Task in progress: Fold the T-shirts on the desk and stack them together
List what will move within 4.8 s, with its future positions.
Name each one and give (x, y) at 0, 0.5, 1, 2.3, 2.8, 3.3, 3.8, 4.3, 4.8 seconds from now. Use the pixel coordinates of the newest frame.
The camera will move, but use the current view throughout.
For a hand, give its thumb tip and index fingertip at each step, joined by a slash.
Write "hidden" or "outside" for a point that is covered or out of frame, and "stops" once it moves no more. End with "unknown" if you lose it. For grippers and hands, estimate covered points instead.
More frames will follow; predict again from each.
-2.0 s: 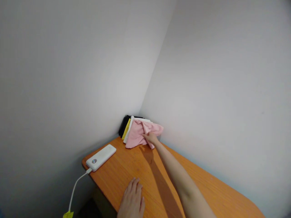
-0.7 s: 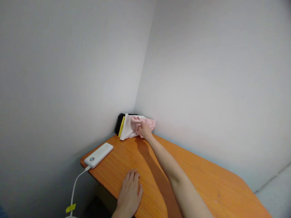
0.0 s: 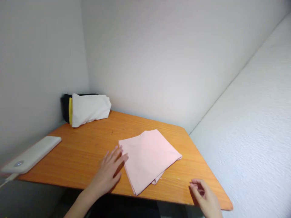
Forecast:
pink T-shirt: (149, 159) (145, 159) (144, 158) (136, 174) (144, 163) (150, 155) (139, 156) stops
left hand: (119, 172)/(126, 157) (121, 151)/(121, 154) (94, 151)/(90, 143) (115, 148)/(116, 151) unknown
right hand: (191, 185)/(191, 185) (166, 172)/(167, 177) (171, 127)/(169, 126) (185, 172)/(186, 177) unknown

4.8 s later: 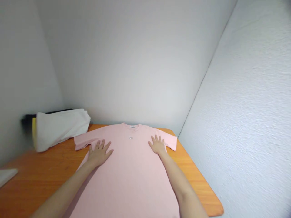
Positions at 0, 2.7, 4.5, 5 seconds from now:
pink T-shirt: (129, 170) (117, 176) (98, 175) (105, 168)
right hand: (149, 142)/(152, 137) (124, 109)/(125, 110) (106, 141)/(111, 134) (102, 144)/(108, 135)

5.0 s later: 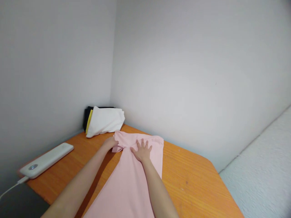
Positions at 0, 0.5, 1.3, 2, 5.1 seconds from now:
pink T-shirt: (132, 179) (132, 176) (131, 195) (127, 204) outside
right hand: (131, 148)/(138, 140) (134, 146)/(141, 140) (147, 149)/(150, 140) (133, 174)/(139, 161) outside

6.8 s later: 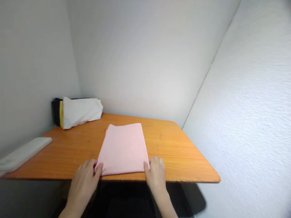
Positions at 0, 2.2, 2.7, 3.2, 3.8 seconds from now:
pink T-shirt: (124, 150) (192, 163) stops
white T-shirt: (81, 111) (88, 110) (133, 157) (132, 164) (120, 189)
left hand: (102, 163)/(98, 170) (94, 116)/(91, 114) (109, 168)/(120, 173) (121, 148)/(118, 147) (122, 156)/(122, 153)

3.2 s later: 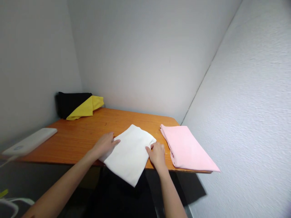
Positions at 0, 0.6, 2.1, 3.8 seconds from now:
white T-shirt: (130, 153) (119, 172) (119, 188) (124, 149)
left hand: (120, 140)/(118, 139) (122, 146)/(122, 144) (135, 182)/(128, 189) (99, 82)/(93, 76)
right hand: (149, 147)/(151, 142) (144, 152)/(146, 159) (127, 177)/(125, 166) (165, 104)/(168, 101)

